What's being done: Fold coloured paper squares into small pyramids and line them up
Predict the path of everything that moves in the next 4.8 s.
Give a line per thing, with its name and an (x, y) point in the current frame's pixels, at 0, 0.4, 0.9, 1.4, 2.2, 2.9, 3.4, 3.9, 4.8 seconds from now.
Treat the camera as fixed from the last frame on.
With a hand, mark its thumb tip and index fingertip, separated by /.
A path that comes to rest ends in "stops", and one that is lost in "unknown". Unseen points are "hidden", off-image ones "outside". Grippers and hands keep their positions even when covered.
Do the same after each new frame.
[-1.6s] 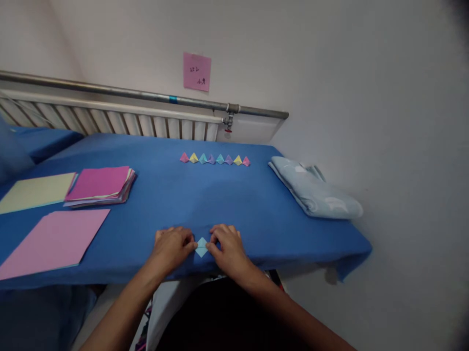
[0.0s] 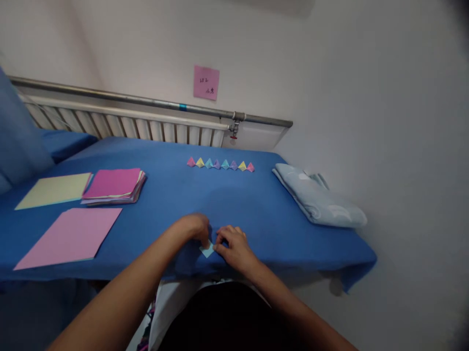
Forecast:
light blue folded paper: (207, 251) (208, 245) (212, 248) (214, 228) (215, 232) (210, 241) stops
left hand: (206, 244)/(203, 241) (205, 242)/(213, 241) (204, 241)/(209, 241) (212, 226)/(207, 226) (205, 232)/(210, 234) (204, 247)/(212, 244) (204, 246)/(208, 246) (205, 240)/(203, 247) (206, 236)/(202, 244)
right hand: (216, 242)/(217, 243) (218, 243)/(218, 243) (225, 244)/(223, 240) (217, 238)/(217, 236) (223, 234)/(218, 235) (215, 251)/(210, 246) (214, 249)/(211, 248) (216, 241)/(216, 247) (215, 238)/(219, 244)

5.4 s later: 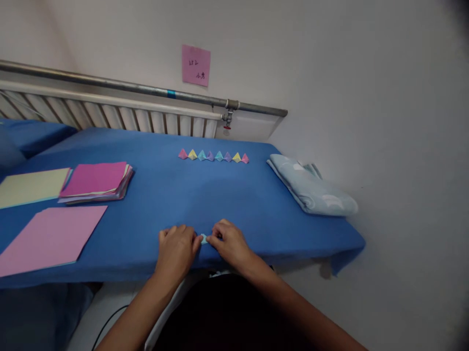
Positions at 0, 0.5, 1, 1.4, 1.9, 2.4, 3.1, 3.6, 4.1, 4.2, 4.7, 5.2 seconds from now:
left hand: (200, 236)/(194, 242) (200, 236)/(194, 239) (199, 236)/(195, 240) (197, 239)/(192, 242) (186, 252)/(201, 244) (183, 256)/(199, 244) (186, 260)/(201, 245) (188, 261)/(202, 244) (189, 261)/(204, 245) (189, 262)/(203, 245) (185, 251)/(188, 235) (195, 242)/(195, 236)
right hand: (210, 237)/(215, 241) (213, 239)/(216, 240) (204, 236)/(204, 234) (206, 240)/(205, 236) (205, 240)/(206, 236) (205, 240)/(206, 236) (209, 242)/(210, 237) (211, 242)/(212, 239) (213, 241)/(211, 238) (209, 242)/(208, 238) (206, 245)/(208, 242) (200, 248)/(203, 241)

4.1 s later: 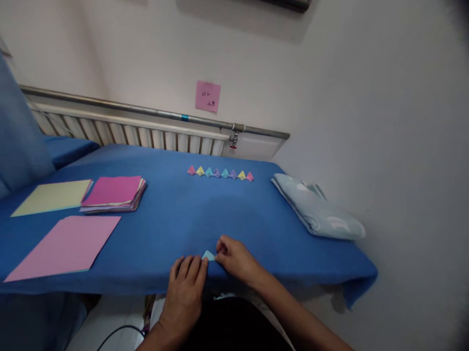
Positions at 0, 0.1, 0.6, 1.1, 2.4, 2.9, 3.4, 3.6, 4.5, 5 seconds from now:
light blue folded paper: (209, 256) (207, 254) (206, 251) (204, 255) (199, 252) (199, 252) (202, 249) (201, 247) (202, 258) (204, 254)
left hand: (194, 274)/(209, 258) (193, 275)/(208, 259) (191, 263)/(194, 247) (202, 254)/(201, 248) (199, 254)/(202, 248) (199, 253)/(201, 249) (202, 248)/(200, 248) (202, 246)/(199, 247) (198, 259)/(199, 253) (196, 255)/(194, 246)
right hand: (217, 255)/(216, 252) (214, 256)/(213, 252) (211, 258)/(213, 255) (206, 261)/(209, 254) (205, 257)/(197, 255) (205, 256)/(197, 256) (209, 251)/(199, 251) (209, 251)/(198, 247) (213, 261)/(209, 251) (211, 261)/(206, 255)

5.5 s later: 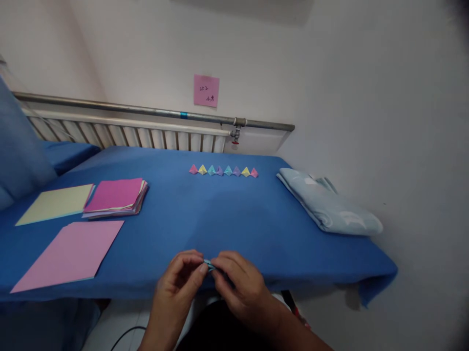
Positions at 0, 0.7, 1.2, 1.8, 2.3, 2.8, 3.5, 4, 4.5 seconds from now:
left hand: (204, 266)/(201, 264) (207, 265)/(203, 265) (209, 263)/(207, 263) (204, 254)/(204, 253) (204, 255)/(205, 257) (196, 250)/(199, 251) (200, 249)/(203, 252) (200, 251)/(201, 253) (198, 252)/(205, 256)
right hand: (217, 273)/(210, 265) (216, 270)/(207, 265) (216, 268)/(207, 266) (221, 258)/(214, 260) (220, 259)/(216, 264) (226, 260)/(222, 264) (219, 263)/(209, 261) (222, 265)/(218, 270) (221, 262)/(219, 268)

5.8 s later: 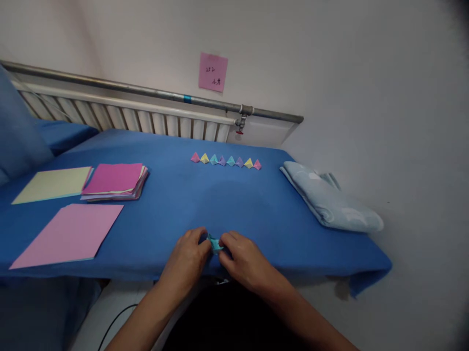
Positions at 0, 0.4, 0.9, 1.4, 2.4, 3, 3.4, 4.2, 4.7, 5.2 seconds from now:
left hand: (207, 246)/(211, 246) (207, 246)/(211, 247) (208, 245)/(210, 247) (208, 244)/(211, 247) (213, 252)/(216, 251) (209, 251)/(214, 249) (204, 240)/(204, 241) (203, 241)/(203, 244) (201, 234)/(202, 240) (201, 234)/(203, 239)
right hand: (223, 250)/(220, 253) (222, 252)/(219, 255) (224, 252)/(221, 253) (224, 252)/(221, 253) (223, 253)/(218, 254) (224, 249)/(218, 251) (223, 247)/(215, 249) (216, 241)/(212, 242) (212, 235)/(210, 240) (212, 234)/(211, 239)

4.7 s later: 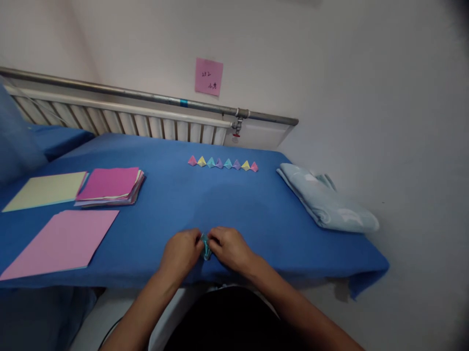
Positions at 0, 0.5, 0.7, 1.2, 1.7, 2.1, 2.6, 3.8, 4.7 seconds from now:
left hand: (199, 239)/(200, 244) (198, 238)/(201, 244) (200, 240)/(201, 243) (202, 239)/(202, 243) (206, 262)/(200, 264) (209, 252)/(203, 260) (199, 252)/(193, 258) (197, 238)/(197, 244) (186, 237)/(190, 233)
right hand: (209, 240)/(207, 244) (209, 238)/(209, 244) (213, 240)/(212, 242) (212, 240)/(212, 242) (217, 236)/(216, 235) (209, 235)/(205, 239) (217, 238)/(213, 241) (208, 239)/(206, 244) (218, 254)/(214, 255)

